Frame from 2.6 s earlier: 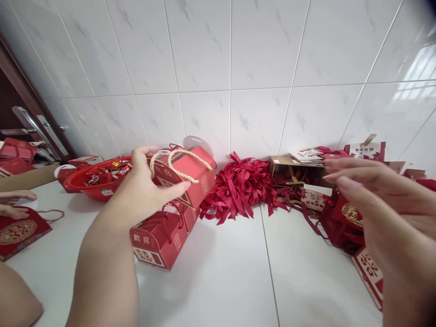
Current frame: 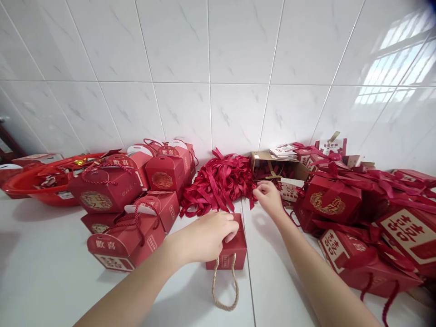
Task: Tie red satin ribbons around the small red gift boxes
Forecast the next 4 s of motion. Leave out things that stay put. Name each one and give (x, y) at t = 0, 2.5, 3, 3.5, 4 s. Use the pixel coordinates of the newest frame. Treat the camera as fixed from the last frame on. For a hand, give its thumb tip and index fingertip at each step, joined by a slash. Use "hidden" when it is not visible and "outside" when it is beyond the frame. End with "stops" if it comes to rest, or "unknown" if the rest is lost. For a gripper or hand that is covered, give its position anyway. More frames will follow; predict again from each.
red satin ribbon: hidden (286, 282) (282, 282) (280, 281) (269, 271)
right hand: (257, 191)/(258, 196) (255, 215)/(250, 207) (246, 217)/(241, 210) (245, 219)/(240, 211) (234, 208)/(231, 211)

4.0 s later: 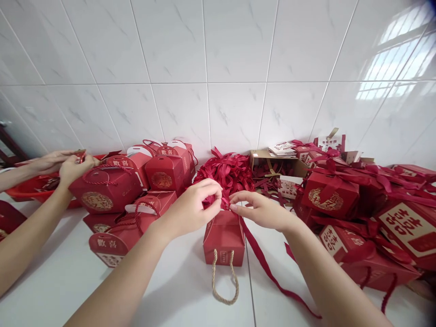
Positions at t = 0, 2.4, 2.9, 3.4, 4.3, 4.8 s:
small red gift box with gold rope handles: (224, 239) (226, 247) (226, 247) (227, 245) (235, 252) (240, 255)
red satin ribbon: (266, 265) (236, 240) (236, 241) (221, 216) (240, 234) (242, 235)
left hand: (220, 200)/(219, 208) (215, 215)/(215, 217) (213, 210)/(212, 217) (184, 172)/(183, 177) (229, 222)/(220, 228) (220, 236)/(201, 248)
right hand: (231, 205)/(228, 209) (218, 213)/(220, 219) (219, 213)/(221, 220) (223, 196)/(226, 203) (247, 226)/(258, 238) (268, 230)/(277, 240)

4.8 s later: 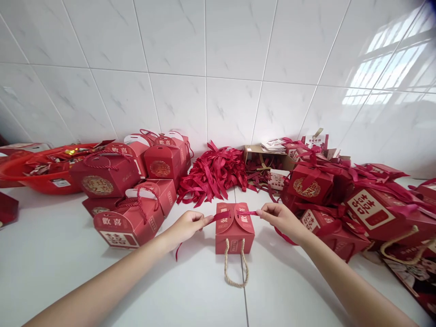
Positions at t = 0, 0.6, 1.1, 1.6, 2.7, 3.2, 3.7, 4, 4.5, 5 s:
red satin ribbon: (235, 214) (235, 217) (233, 212) (233, 209) (236, 208) (235, 209) (236, 209) (233, 206) (236, 212) (239, 183)
left hand: (215, 216)/(198, 227) (207, 222)/(197, 226) (207, 245)/(213, 238) (195, 206)/(195, 196) (210, 141)/(208, 150) (224, 135)/(220, 151) (219, 133)/(223, 144) (222, 131)/(226, 133) (222, 135)/(229, 146) (245, 163)/(239, 175)
right hand: (257, 211)/(264, 220) (260, 223)/(268, 234) (255, 231)/(263, 250) (269, 202)/(267, 198) (268, 145)/(267, 155) (264, 133)/(260, 148) (268, 130)/(258, 137) (272, 128)/(259, 133) (270, 130)/(261, 140) (242, 170)/(229, 160)

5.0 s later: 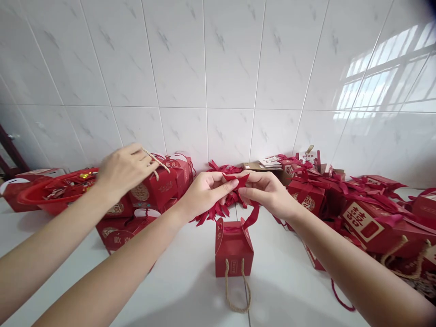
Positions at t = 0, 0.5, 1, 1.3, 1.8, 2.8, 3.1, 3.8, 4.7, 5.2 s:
red satin ribbon: (235, 200) (232, 200) (232, 201) (231, 217) (233, 234) (235, 234) (235, 235) (236, 237) (247, 227) (238, 224)
left hand: (239, 183)/(235, 194) (222, 185)/(224, 179) (220, 193)/(219, 175) (184, 207)/(192, 202) (174, 243)/(182, 252) (233, 233)/(221, 232) (231, 235)/(226, 237) (232, 235)/(226, 238) (236, 227)/(238, 226) (228, 220)/(225, 220)
right hand: (236, 189)/(226, 181) (245, 193)/(227, 193) (247, 195)/(235, 187) (281, 207)/(273, 207) (302, 237)/(297, 244) (240, 231)/(252, 237) (244, 232)/(256, 243) (244, 240)/(261, 247) (259, 227)/(257, 230) (237, 225)/(234, 228)

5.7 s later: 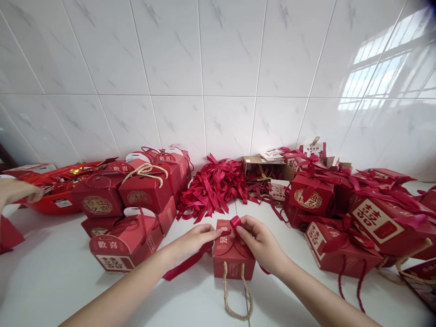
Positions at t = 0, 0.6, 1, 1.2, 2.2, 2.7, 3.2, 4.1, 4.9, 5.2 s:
small red gift box with gold rope handles: (233, 252) (235, 256) (235, 255) (234, 253) (235, 257) (233, 256) (230, 254) (227, 272) (225, 275) (224, 273)
red satin ribbon: (230, 229) (235, 234) (236, 229) (235, 233) (232, 233) (229, 230) (231, 227) (223, 253) (223, 254) (219, 256)
left hand: (224, 228)/(219, 239) (229, 222)/(236, 227) (243, 208)/(243, 205) (233, 200)/(228, 208) (223, 234)/(225, 236) (226, 228)/(226, 231) (232, 232)/(229, 234) (219, 246)/(222, 252) (218, 253)/(223, 239) (218, 249)/(221, 243)
right hand: (235, 225)/(234, 234) (234, 232)/(233, 233) (232, 230)/(234, 240) (232, 223)/(234, 240) (232, 238)/(229, 231) (231, 231)/(231, 242) (231, 227)/(229, 239) (240, 240)/(243, 245) (229, 245)/(229, 242) (234, 251)/(217, 263)

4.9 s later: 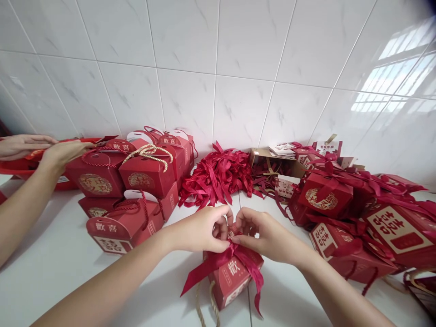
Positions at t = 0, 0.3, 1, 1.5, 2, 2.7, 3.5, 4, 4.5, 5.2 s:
small red gift box with gold rope handles: (232, 271) (232, 269) (230, 268) (232, 266) (233, 266) (236, 265) (238, 262) (236, 261) (235, 258) (236, 253)
red satin ribbon: (231, 249) (227, 251) (228, 248) (231, 249) (232, 248) (234, 249) (236, 240) (236, 238) (236, 237) (235, 233)
left hand: (226, 247)/(231, 232) (226, 243)/(229, 236) (224, 241)/(226, 235) (228, 250)/(225, 242) (235, 236)/(222, 237) (242, 243)/(220, 234) (244, 239)/(219, 230) (243, 237)/(233, 237) (243, 236)/(235, 235) (242, 230)/(232, 230)
right hand: (237, 240)/(238, 237) (244, 247)/(225, 258) (244, 251)/(219, 261) (245, 251)/(224, 267) (248, 252)/(226, 268) (250, 247)/(233, 263) (256, 227)/(271, 228) (253, 233)/(253, 226) (251, 233)/(271, 243) (254, 225)/(274, 234)

